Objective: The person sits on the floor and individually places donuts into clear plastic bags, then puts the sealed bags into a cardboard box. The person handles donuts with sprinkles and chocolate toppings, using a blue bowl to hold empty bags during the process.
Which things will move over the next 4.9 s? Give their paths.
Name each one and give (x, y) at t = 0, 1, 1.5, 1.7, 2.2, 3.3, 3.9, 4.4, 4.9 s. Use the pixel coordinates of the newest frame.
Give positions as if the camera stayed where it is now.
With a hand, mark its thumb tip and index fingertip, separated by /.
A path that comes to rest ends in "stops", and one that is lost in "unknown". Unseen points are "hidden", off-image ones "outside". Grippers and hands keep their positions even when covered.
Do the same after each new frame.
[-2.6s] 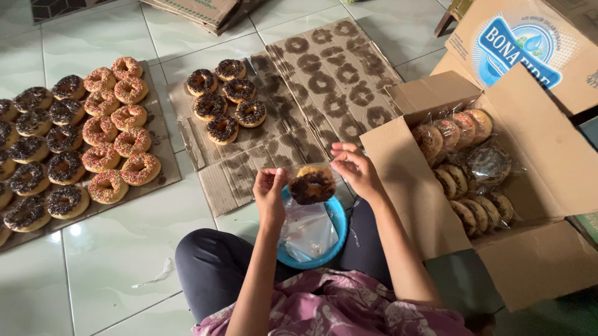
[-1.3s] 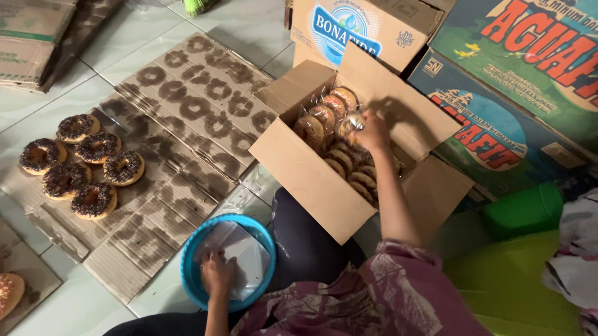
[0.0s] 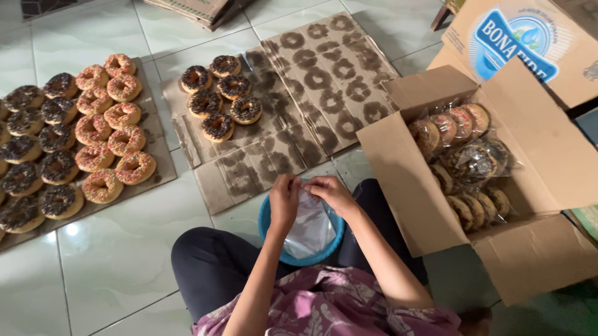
chocolate sprinkle donut: (246, 109) (246, 109) (246, 109) (246, 109) (246, 109) (273, 103) (302, 118) (317, 146) (313, 161)
clear plastic bag: (305, 201) (322, 188) (325, 181) (282, 170) (252, 154) (258, 153) (255, 146) (295, 140) (317, 158)
left hand: (297, 178)/(294, 180) (288, 172)/(304, 172) (301, 160)/(314, 152) (265, 156)/(277, 154) (231, 143)/(248, 142) (233, 145)/(249, 143) (230, 143)/(248, 139) (280, 144)/(278, 129) (308, 166)/(313, 156)
right hand: (309, 188)/(303, 188) (324, 170)/(314, 154) (300, 201)/(304, 168) (298, 196)/(299, 188) (251, 137)/(270, 103) (272, 123)/(292, 99) (303, 121)/(327, 102) (317, 163)/(357, 127) (318, 184)/(355, 151)

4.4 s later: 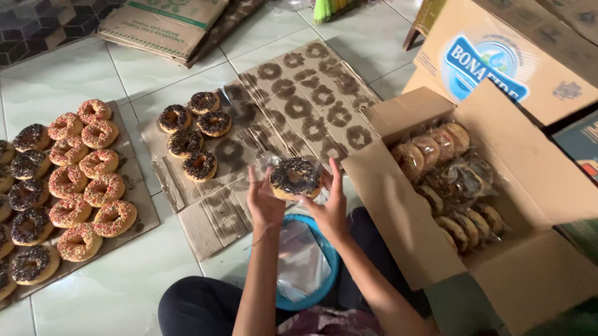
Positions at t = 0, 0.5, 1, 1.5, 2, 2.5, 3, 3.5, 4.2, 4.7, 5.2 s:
chocolate sprinkle donut: (295, 178) (295, 192) (280, 183) (271, 197) (254, 204) (273, 206) (309, 223) (308, 216) (313, 213) (299, 218) (285, 207)
clear plastic bag: (273, 174) (295, 187) (278, 185) (271, 199) (254, 203) (273, 205) (306, 216) (307, 210) (311, 208) (298, 213) (285, 203)
left hand: (258, 181)/(255, 164) (289, 199)/(294, 187) (274, 201)/(264, 191) (233, 199)/(269, 187) (219, 208)/(248, 194) (250, 204)/(268, 192) (280, 208)/(286, 206) (281, 205)/(281, 206) (275, 204)/(273, 208) (291, 212)/(292, 199) (263, 204)/(271, 198)
right hand: (297, 198)/(331, 158) (301, 217)/(333, 180) (309, 199)/(308, 194) (281, 246)/(280, 234) (302, 281)/(304, 281) (295, 220)/(296, 211) (323, 202)/(319, 206) (334, 204)/(328, 195) (330, 189)/(326, 188) (317, 184)/(314, 180) (296, 213)/(285, 204)

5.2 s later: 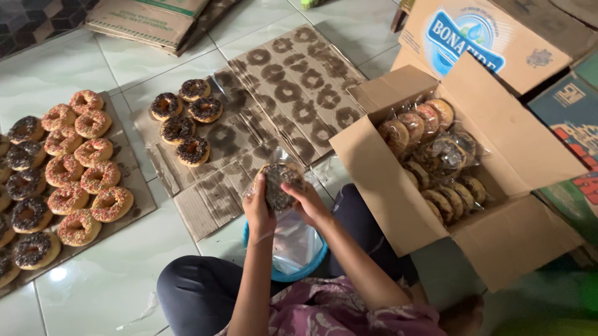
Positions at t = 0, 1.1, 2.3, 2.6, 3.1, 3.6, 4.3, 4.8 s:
chocolate sprinkle donut: (278, 185) (434, 153) (442, 166) stops
blue plastic bowl: (287, 240) (274, 244) (264, 246) (288, 187) (311, 165) (298, 181) (293, 178) (293, 178)
clear plastic bag: (278, 182) (434, 153) (442, 166) stops
clear plastic bag: hidden hidden hidden hidden hidden (292, 170) (295, 169) (303, 188)
left hand: (257, 180)/(265, 175) (243, 234)/(231, 234) (197, 222)/(193, 219) (236, 185)/(231, 177) (277, 160)/(270, 158) (268, 180)/(241, 165) (287, 160)/(288, 158) (289, 155)/(289, 158)
right hand: (288, 186)/(278, 180) (409, 154)/(412, 148) (280, 212)/(285, 196) (287, 197)/(307, 174) (315, 172)/(325, 170) (309, 167)/(311, 167) (310, 165)/(306, 159) (306, 158)/(304, 170)

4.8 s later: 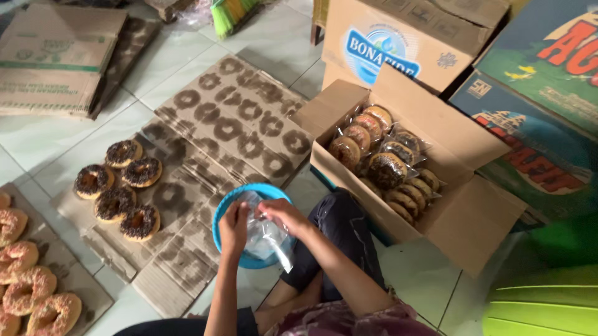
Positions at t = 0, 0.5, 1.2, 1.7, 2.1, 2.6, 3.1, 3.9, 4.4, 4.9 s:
chocolate sprinkle donut: (142, 172) (142, 172) (142, 172) (142, 172) (142, 172) (142, 172) (153, 167) (237, 198) (245, 222) (229, 216)
clear plastic bag: (269, 233) (245, 211) (260, 170) (259, 219) (248, 221) (165, 200) (149, 201) (207, 203) (240, 224) (231, 220)
left hand: (246, 203)/(247, 206) (283, 225)/(283, 225) (303, 236)/(301, 229) (226, 208)/(241, 196) (223, 214)/(243, 207) (124, 200)/(145, 193) (112, 199)/(137, 188) (199, 219)/(177, 201) (242, 227)/(234, 214) (238, 220)/(221, 214)
right hand: (264, 203)/(265, 214) (256, 191)/(234, 186) (275, 179)/(263, 165) (239, 255)/(245, 213) (230, 271)/(229, 219) (204, 172)/(208, 154) (150, 183)/(163, 143) (238, 214)/(266, 172) (251, 246)/(276, 206) (277, 211)/(270, 216)

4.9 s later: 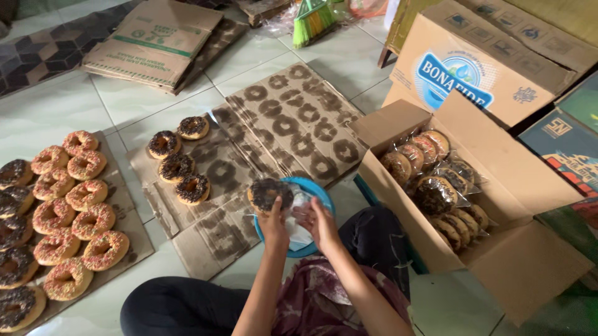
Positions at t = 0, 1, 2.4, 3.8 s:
chocolate sprinkle donut: (270, 196) (286, 194) (270, 196) (313, 218)
clear plastic bag: (273, 198) (287, 198) (270, 195) (313, 212)
left hand: (279, 199)/(265, 191) (262, 184)/(288, 182) (244, 187)/(270, 180) (290, 198)/(291, 197)
right hand: (314, 201)/(307, 204) (284, 231)/(289, 230) (337, 192)/(339, 181) (328, 200)/(324, 196)

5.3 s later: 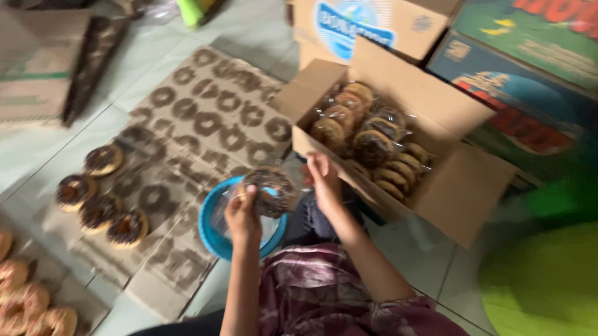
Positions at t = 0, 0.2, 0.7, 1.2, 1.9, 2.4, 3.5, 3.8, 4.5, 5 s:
chocolate sprinkle donut: (267, 191) (284, 185) (380, 148) (355, 146) (364, 165) (364, 165) (364, 165) (364, 165) hidden hidden
clear plastic bag: (267, 191) (285, 182) (379, 148) (355, 146) (364, 165) (364, 165) (364, 165) (364, 165) hidden hidden
clear plastic bag: hidden hidden hidden hidden (248, 212) (269, 264) (257, 234) (238, 234) (113, 244) (93, 246)
left hand: (253, 188)/(252, 178) (257, 188)/(264, 181) (252, 214)/(249, 207) (246, 222)/(243, 223) (256, 220)/(235, 211) (240, 204)/(237, 212) (197, 235)/(218, 210) (216, 225)/(225, 210) (66, 259)/(85, 245) (43, 266)/(68, 248)
right hand: (311, 159)/(308, 158) (291, 187)/(287, 175) (373, 158)/(381, 136) (333, 148)/(337, 138) (255, 206)/(254, 207) (256, 226)/(257, 230) (237, 288)/(220, 227) (223, 293)/(215, 230) (163, 247)/(160, 213) (160, 238)/(154, 212)

